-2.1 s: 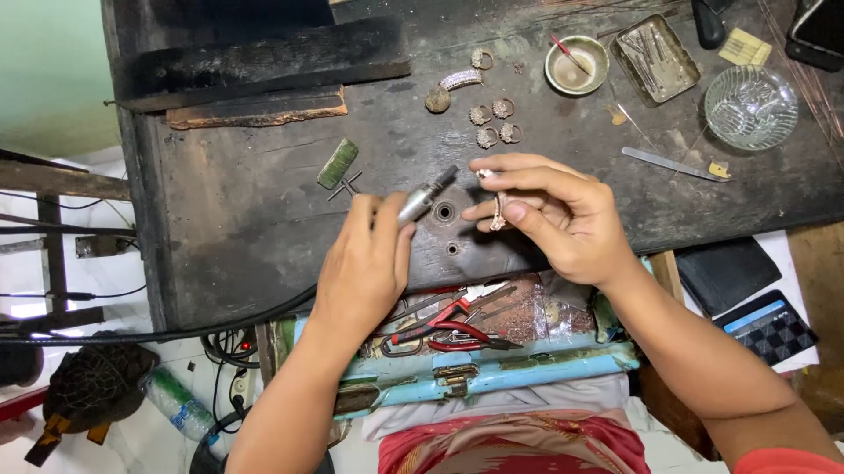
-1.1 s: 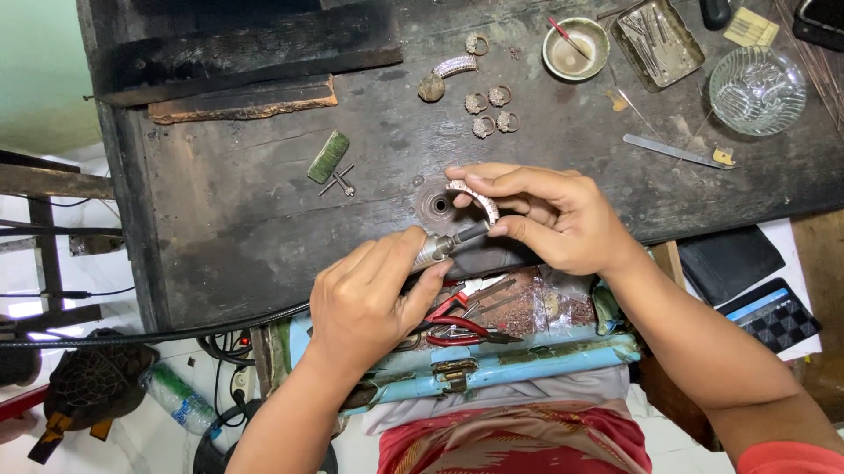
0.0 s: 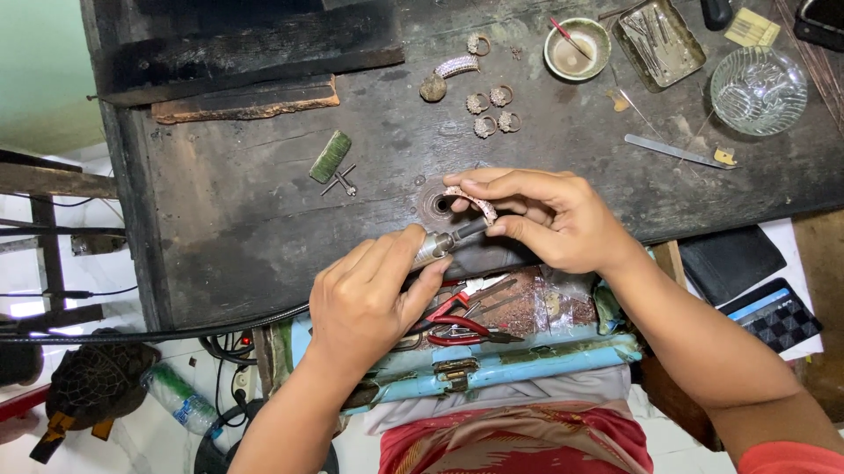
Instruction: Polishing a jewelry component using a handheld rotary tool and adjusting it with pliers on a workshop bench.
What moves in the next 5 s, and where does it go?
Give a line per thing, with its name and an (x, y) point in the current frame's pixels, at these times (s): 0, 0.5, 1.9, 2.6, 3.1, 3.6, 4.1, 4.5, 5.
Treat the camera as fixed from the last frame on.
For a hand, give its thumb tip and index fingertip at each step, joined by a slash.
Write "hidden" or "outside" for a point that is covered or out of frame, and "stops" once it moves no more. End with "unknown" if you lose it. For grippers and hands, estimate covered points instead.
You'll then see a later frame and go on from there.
silver rotary tool handpiece: (419, 255) (423, 256) (421, 258) (424, 258) (421, 259) (418, 256) (422, 256) (422, 255) (400, 234)
left hand: (440, 254)/(417, 241) (445, 255)/(420, 244) (445, 257)/(420, 244) (445, 260)/(421, 244) (441, 259)/(417, 248) (435, 254)/(413, 244) (440, 256)/(417, 246) (441, 255)/(419, 242) (411, 252)/(430, 239)
right hand: (489, 230)/(466, 194) (490, 228)/(463, 195) (491, 222)/(459, 203) (489, 220)/(458, 206) (491, 223)/(466, 207) (492, 222)/(467, 205) (492, 229)/(490, 199) (492, 228)/(498, 196) (468, 242)/(496, 181)

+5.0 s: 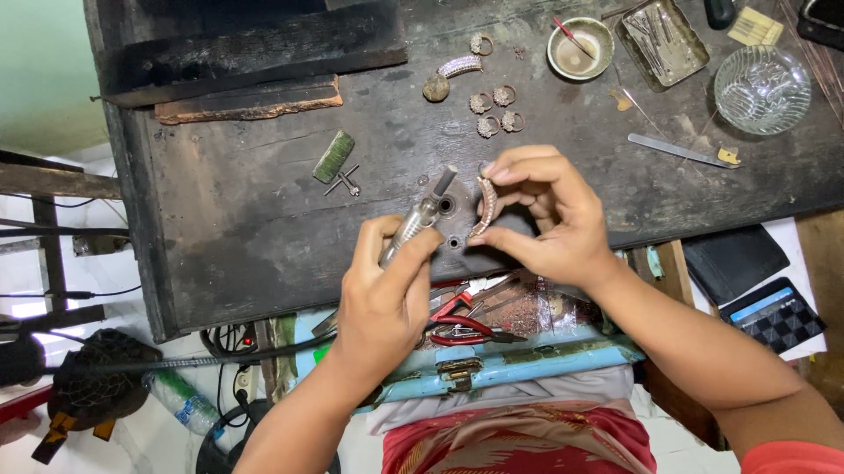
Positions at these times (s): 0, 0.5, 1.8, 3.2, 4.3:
silver rotary tool handpiece: (406, 233) (420, 236) (409, 246) (435, 240) (442, 240)
curved studded bracelet piece: (488, 204) (487, 245) (495, 252) (490, 191) (494, 194)
left hand: (417, 252)/(437, 238) (446, 257)/(453, 252) (436, 265)/(447, 257) (441, 244)/(433, 206) (446, 246)/(440, 209)
right hand: (474, 241)/(503, 181) (469, 245)/(492, 228) (469, 260)/(487, 243) (495, 202)/(502, 214) (492, 207)/(501, 220)

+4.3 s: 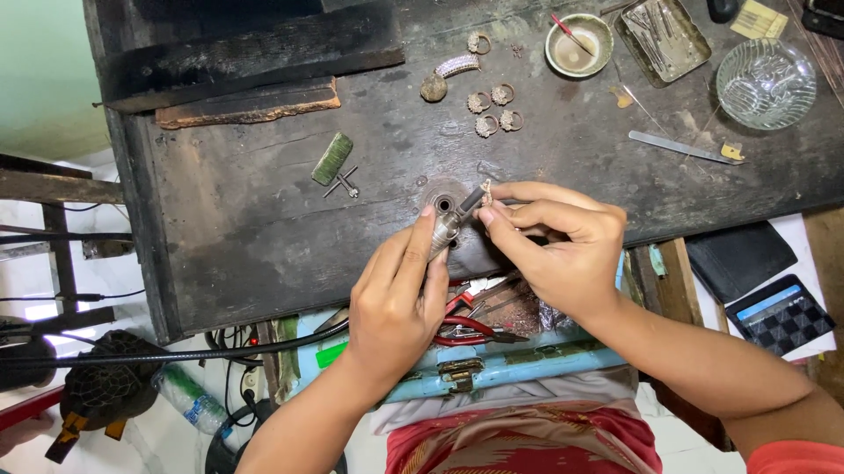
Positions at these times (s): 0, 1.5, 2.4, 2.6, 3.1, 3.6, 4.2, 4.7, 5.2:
silver rotary tool handpiece: (437, 242) (434, 244) (432, 245) (434, 244) (403, 234) (390, 223) (398, 223) stops
curved studded bracelet piece: (488, 195) (486, 195) (485, 196) (484, 196) (483, 205) (488, 212) (513, 198) (502, 200) (512, 214)
left hand: (440, 248)/(434, 211) (440, 249)/(433, 212) (436, 251)/(429, 214) (438, 251)/(432, 214) (415, 238)/(402, 199) (404, 228)/(390, 198) (409, 232)/(400, 202) stops
right hand: (486, 208)/(495, 221) (488, 209)/(494, 220) (488, 209)/(494, 222) (486, 207)/(492, 221) (485, 217)/(493, 224) (507, 218)/(528, 170) (508, 219)/(506, 173) (499, 222)/(511, 163) (489, 216)/(502, 204)

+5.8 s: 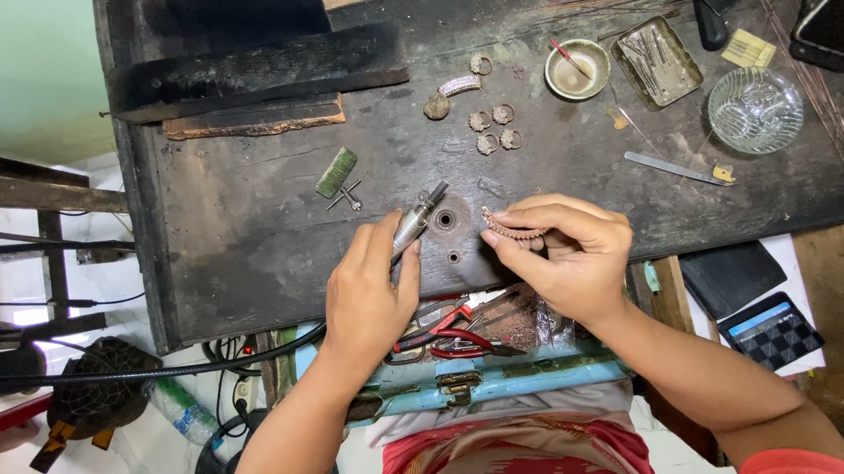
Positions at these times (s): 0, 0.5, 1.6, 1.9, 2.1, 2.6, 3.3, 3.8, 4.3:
silver rotary tool handpiece: (401, 238) (399, 239) (410, 242) (409, 244) (407, 247) (415, 256) (417, 259) (407, 246) (422, 259)
curved studded bracelet piece: (509, 232) (510, 232) (471, 197) (470, 207) (464, 215) (469, 203) stops
left hand: (412, 248)/(400, 214) (412, 245)/(403, 215) (427, 253)/(414, 223) (425, 252)/(417, 227) (421, 253)/(417, 227) (429, 263)/(425, 239) (433, 267)/(428, 245) (419, 253)/(413, 231) (436, 268)/(428, 244)
right hand: (487, 231)/(500, 220) (488, 231)/(499, 219) (474, 212)/(492, 217) (478, 223)/(495, 225) (475, 230)/(484, 234) (484, 224)/(497, 232) (486, 223)/(497, 229) (482, 228)/(493, 228) (480, 228)/(491, 224)

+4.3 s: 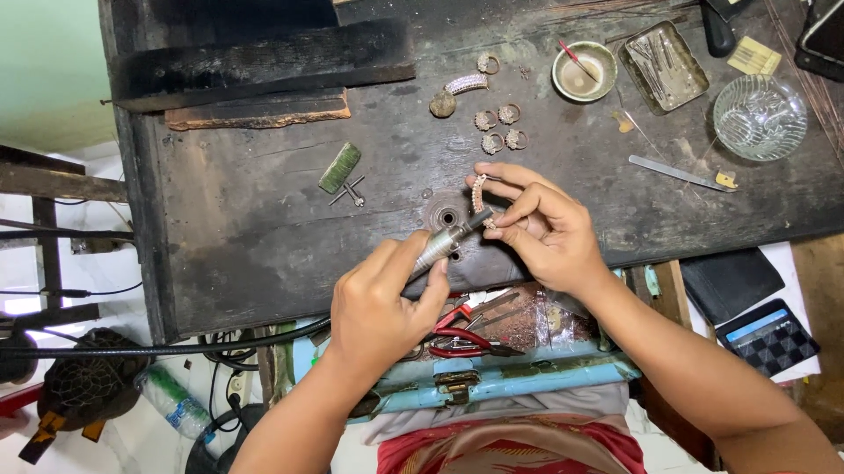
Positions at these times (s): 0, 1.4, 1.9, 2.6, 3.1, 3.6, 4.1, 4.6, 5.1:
silver rotary tool handpiece: (426, 257) (405, 238) stops
curved studded bracelet piece: (477, 199) (497, 195) (499, 202) (485, 221) (475, 236) (470, 268) (503, 254) (509, 251) (508, 243)
red-handled pliers: (473, 344) hidden (452, 285) (462, 294) (456, 297) (453, 314) (460, 354) (436, 323) (488, 340)
left hand: (439, 266)/(431, 242) (486, 348)/(487, 343) (461, 295)/(459, 293) (475, 286)/(495, 289) (470, 290)/(482, 307) (462, 310)/(470, 332) (476, 350)/(486, 368) (446, 318)/(471, 330) (436, 263)/(429, 241)
right hand: (484, 227)/(496, 224) (497, 224)/(512, 222) (500, 229)/(511, 227) (491, 240)/(498, 242) (493, 254)/(498, 251) (493, 279)/(497, 276) (531, 259)/(530, 254) (537, 246)/(536, 239) (542, 254)/(545, 247)

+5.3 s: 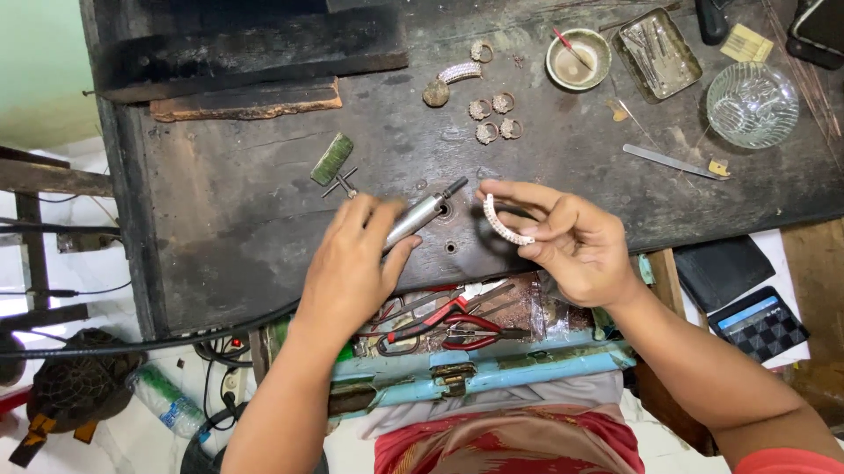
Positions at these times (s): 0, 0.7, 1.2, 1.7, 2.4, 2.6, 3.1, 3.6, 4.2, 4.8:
silver rotary tool handpiece: (404, 225) (451, 252) (446, 251) (448, 253) (448, 254) (447, 254) (446, 251) (443, 250) (444, 251) (453, 257)
curved studded bracelet piece: (500, 226) (496, 193) (497, 189) (496, 191) (495, 191) (494, 191) (495, 191) (495, 193) (489, 199) (489, 200)
left hand: (414, 242)/(401, 212) (455, 267)/(453, 229) (451, 265)/(450, 230) (453, 267)/(451, 234) (452, 268)/(451, 237) (451, 268)/(450, 237) (448, 264)/(446, 233) (447, 263)/(443, 234) (449, 263)/(443, 234) (458, 269)/(452, 238)
right hand: (527, 243)/(542, 244) (504, 222)/(516, 227) (502, 218)/(512, 223) (503, 217)/(510, 219) (504, 215)/(507, 219) (502, 218)/(508, 220) (502, 219)/(508, 221) (500, 218)/(507, 222) (497, 222)/(504, 224) (496, 224)/(507, 228)

